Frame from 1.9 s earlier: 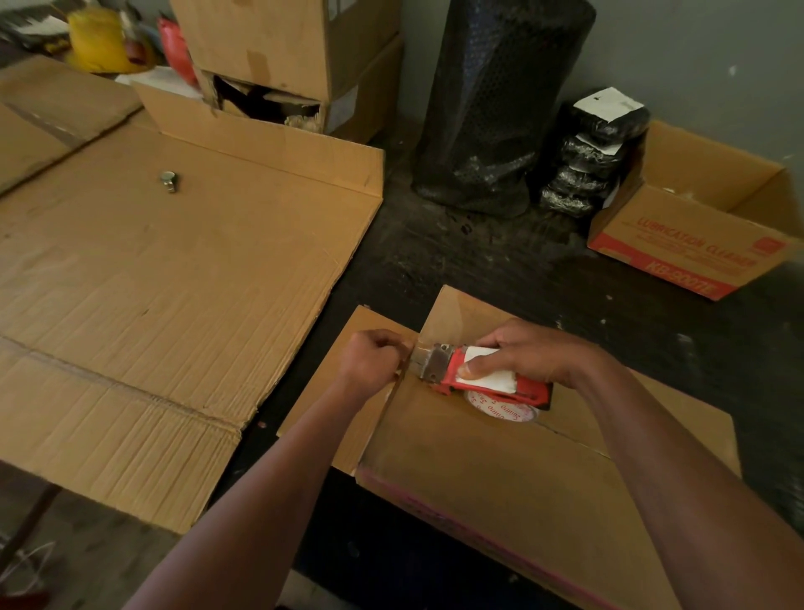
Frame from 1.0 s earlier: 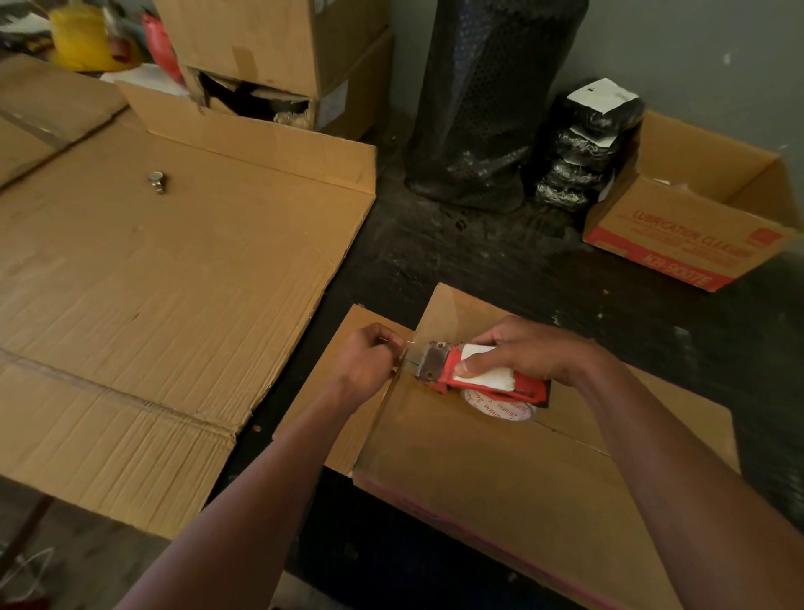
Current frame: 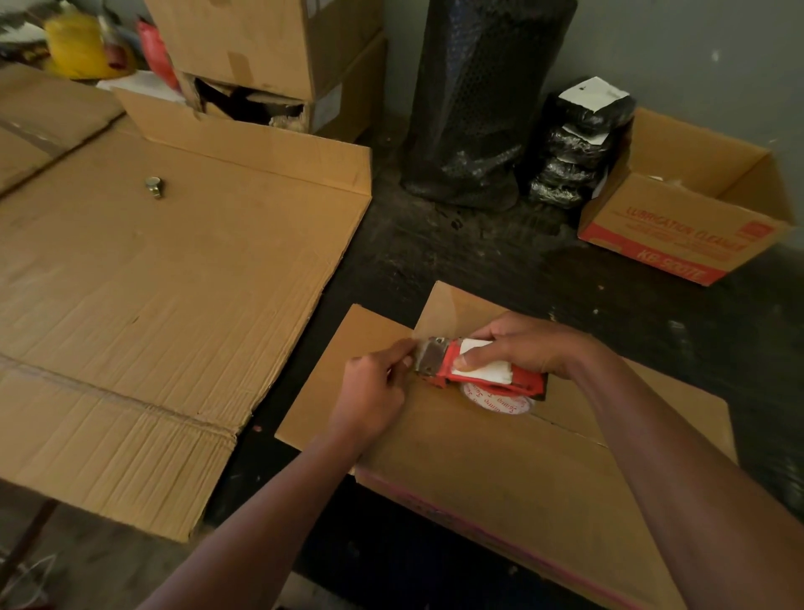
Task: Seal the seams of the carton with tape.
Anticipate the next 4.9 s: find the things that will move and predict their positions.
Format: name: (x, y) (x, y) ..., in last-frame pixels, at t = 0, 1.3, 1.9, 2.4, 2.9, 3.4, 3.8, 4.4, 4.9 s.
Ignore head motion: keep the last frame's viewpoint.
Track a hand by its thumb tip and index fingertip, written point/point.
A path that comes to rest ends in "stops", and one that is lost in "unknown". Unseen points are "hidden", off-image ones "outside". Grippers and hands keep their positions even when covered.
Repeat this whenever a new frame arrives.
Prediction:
red tape dispenser: (481, 370) (523, 390) (570, 404) (581, 422) (593, 421) (641, 434) (634, 439) (644, 441) (647, 442)
brown carton with pink stripe: (528, 445) (530, 454) (537, 458) (569, 473) (570, 469) stops
left hand: (405, 358)/(415, 333) (447, 392)/(443, 345) (449, 395)/(443, 350) (474, 402)/(473, 349) (502, 423)/(486, 373) (495, 417)/(484, 364) (492, 422)/(487, 379) (499, 428)/(482, 383) (514, 428)/(503, 385)
right hand: (453, 356)/(457, 356) (493, 375)/(504, 384) (539, 391)/(549, 406) (550, 413)/(556, 413) (565, 408)/(568, 411) (610, 414)/(607, 416) (603, 420)/(605, 420) (611, 426)/(617, 421) (615, 424)/(617, 419)

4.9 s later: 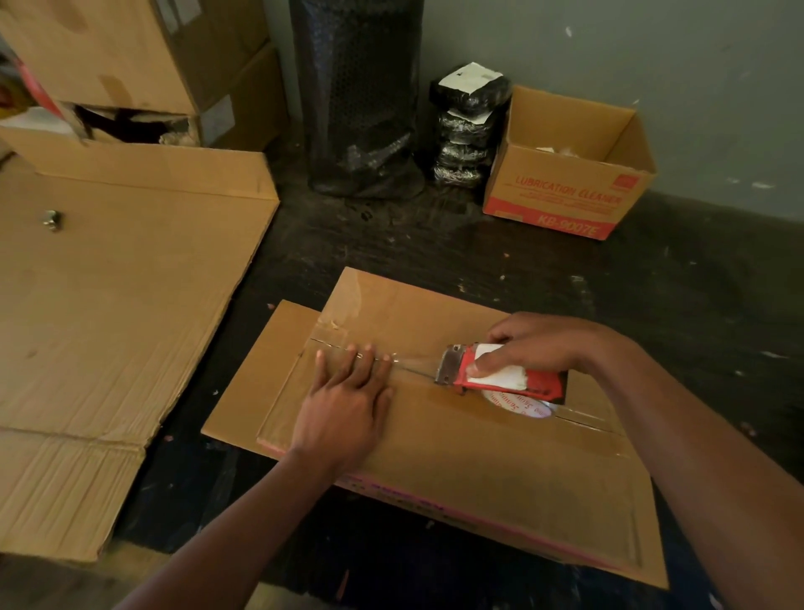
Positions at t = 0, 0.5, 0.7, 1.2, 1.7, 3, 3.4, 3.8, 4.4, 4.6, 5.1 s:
red tape dispenser: (501, 376) (502, 383) (512, 391) (527, 396) (550, 400) (616, 407) (617, 410) (622, 410) (651, 412) (663, 428) (677, 432)
brown carton with pink stripe: (445, 410) (444, 406) (453, 408) (453, 407) (453, 410) (459, 409) (472, 415) (482, 414) (463, 405) (479, 406) (477, 404)
left hand: (390, 386)/(386, 351) (392, 397)/(399, 363) (423, 399)/(423, 352) (425, 413)/(424, 359) (425, 410)/(424, 356) (428, 409)/(427, 355) (480, 423)/(477, 387) (516, 428)/(502, 379) (509, 435)/(509, 387) (550, 444)/(533, 392) (545, 445)/(543, 397)
right hand: (469, 364)/(481, 361) (471, 371)/(486, 369) (479, 378)/(494, 376) (495, 383)/(508, 379) (517, 385)/(517, 377) (581, 391)/(584, 387) (582, 400)/(588, 388) (594, 400)/(593, 389) (618, 400)/(620, 393) (632, 415)/(638, 411) (645, 420)/(642, 413)

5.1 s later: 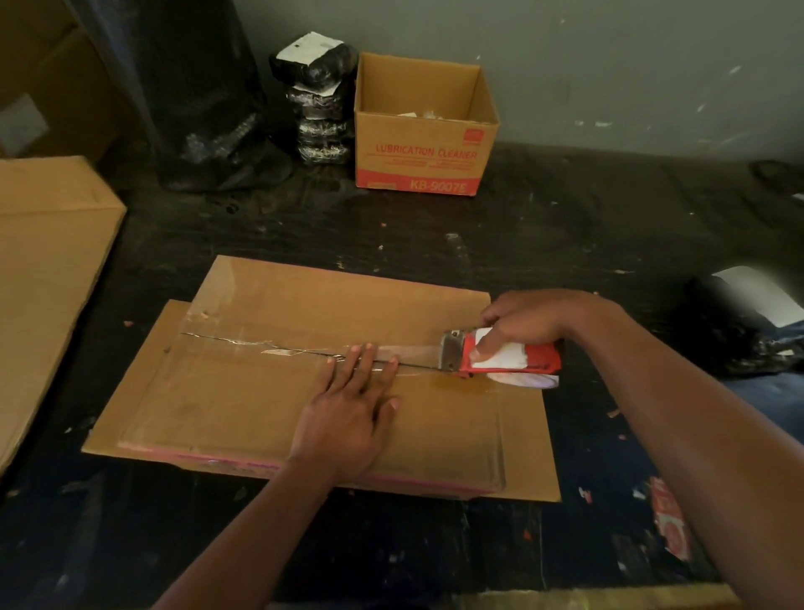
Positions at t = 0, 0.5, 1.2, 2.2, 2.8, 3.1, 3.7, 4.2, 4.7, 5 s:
red tape dispenser: (501, 356) (518, 355) (554, 362) (561, 372) (570, 378) (582, 379) (593, 381) (583, 383) (564, 378) (547, 373)
left hand: (394, 397)/(394, 353) (391, 396)/(390, 352) (418, 389)/(421, 342) (504, 411)/(479, 354) (505, 411)/(492, 355) (506, 413)/(493, 357) (513, 411)/(506, 361) (508, 410)/(501, 361) stops
right hand: (471, 351)/(477, 346) (488, 348)/(494, 346) (523, 351)/(530, 351) (533, 360)/(542, 363) (544, 366)/(541, 362) (556, 368)/(555, 366) (562, 373)/(575, 377) (548, 379)/(570, 373) (531, 381)/(545, 369) (520, 381)/(527, 364)

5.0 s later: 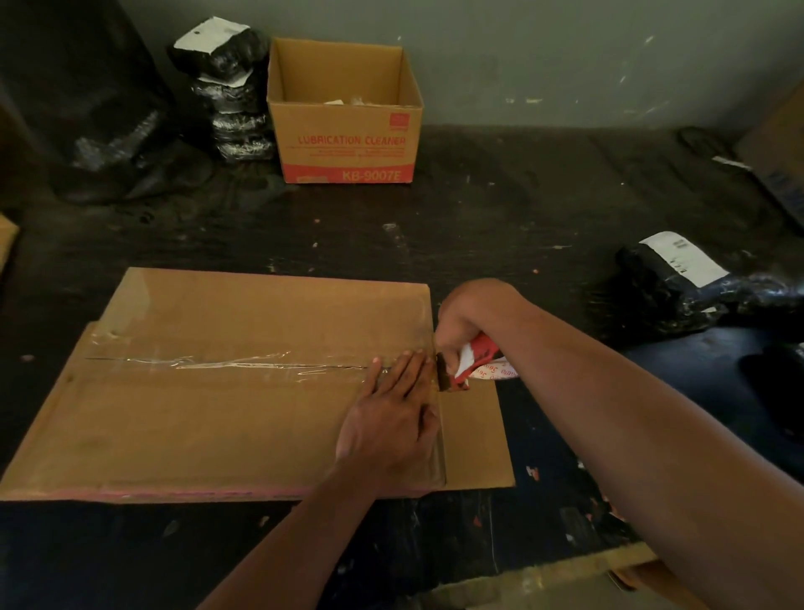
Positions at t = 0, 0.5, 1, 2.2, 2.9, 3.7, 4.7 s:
red tape dispenser: (476, 361) (475, 362) (487, 398) (467, 397) (460, 381) (438, 340) (427, 339)
brown carton with pink stripe: (256, 382) (261, 382) (264, 383) (250, 407) (272, 401) stops
left hand: (434, 404)/(430, 357) (433, 402)/(430, 357) (434, 402)/(431, 353) (412, 425)/(400, 353) (395, 305)/(408, 315) (411, 292)/(418, 291) (412, 278)/(413, 277)
right hand: (448, 373)/(458, 353) (448, 370)/(465, 359) (470, 407)/(477, 399) (442, 365)/(457, 376) (439, 353)/(444, 353) (420, 313)/(429, 326) (411, 304)/(420, 329)

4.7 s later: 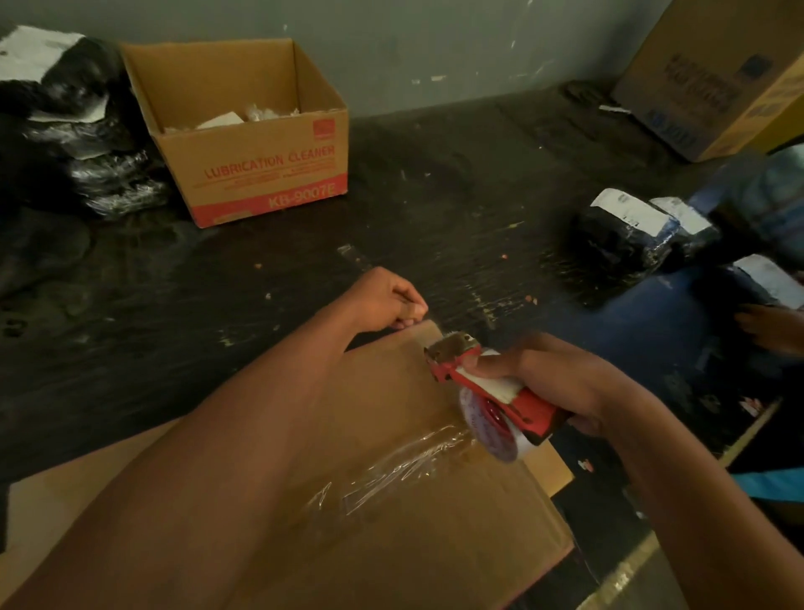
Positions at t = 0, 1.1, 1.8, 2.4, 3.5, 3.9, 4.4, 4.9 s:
red tape dispenser: (494, 394) (498, 400) (502, 401) (501, 401) (531, 444) (528, 445) (547, 468) (550, 497)
brown carton with pink stripe: (308, 503) (308, 503) (308, 503) (306, 506) (297, 505) (296, 505) (295, 509) (287, 514)
left hand: (419, 313)/(422, 313) (425, 323)/(422, 306) (416, 326)/(433, 320) (419, 358)/(427, 322) (429, 376)/(446, 340) (434, 393)/(446, 342) (438, 396)/(458, 348) (451, 426)/(458, 365)
right hand: (464, 360)/(473, 381) (465, 368)/(476, 387) (465, 368)/(477, 384) (468, 371)/(483, 383) (494, 406)/(507, 425) (494, 409)/(507, 425) (514, 431)/(526, 443) (514, 456)/(527, 461)

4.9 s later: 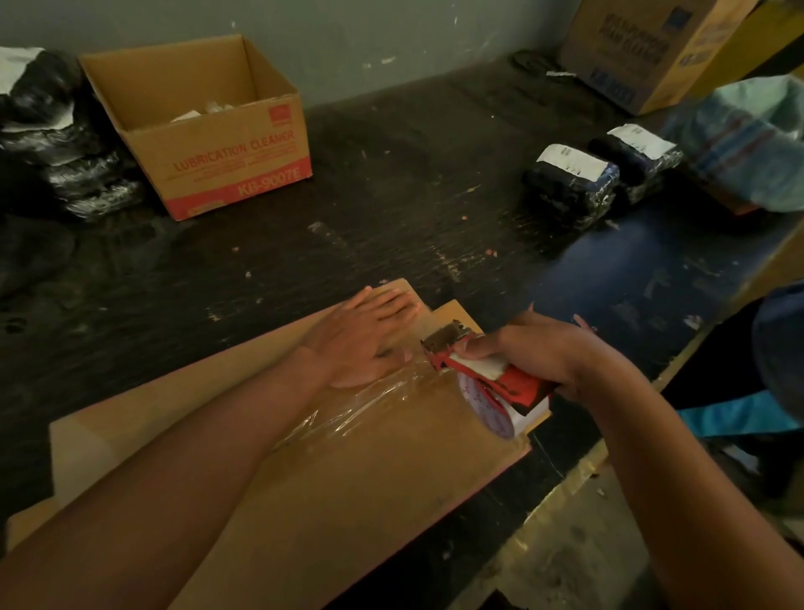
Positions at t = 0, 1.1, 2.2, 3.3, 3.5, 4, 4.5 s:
red tape dispenser: (489, 379) (535, 418) (550, 450) (587, 491) (585, 497) (587, 516) (596, 541)
brown carton with pink stripe: (284, 448) (284, 452) (286, 442) (293, 452) (295, 463) (291, 454) (290, 455)
left hand: (413, 348)/(416, 300) (422, 358)/(446, 319) (449, 383)/(466, 340) (449, 379)/(460, 338) (477, 401)/(485, 359) (483, 432)/(491, 377) (480, 432)/(491, 378)
right hand: (455, 348)/(472, 358) (500, 383)/(524, 390) (515, 409)/(534, 418) (551, 450)/(569, 465) (547, 457)/(567, 464) (554, 471)/(572, 488) (565, 497)/(580, 513)

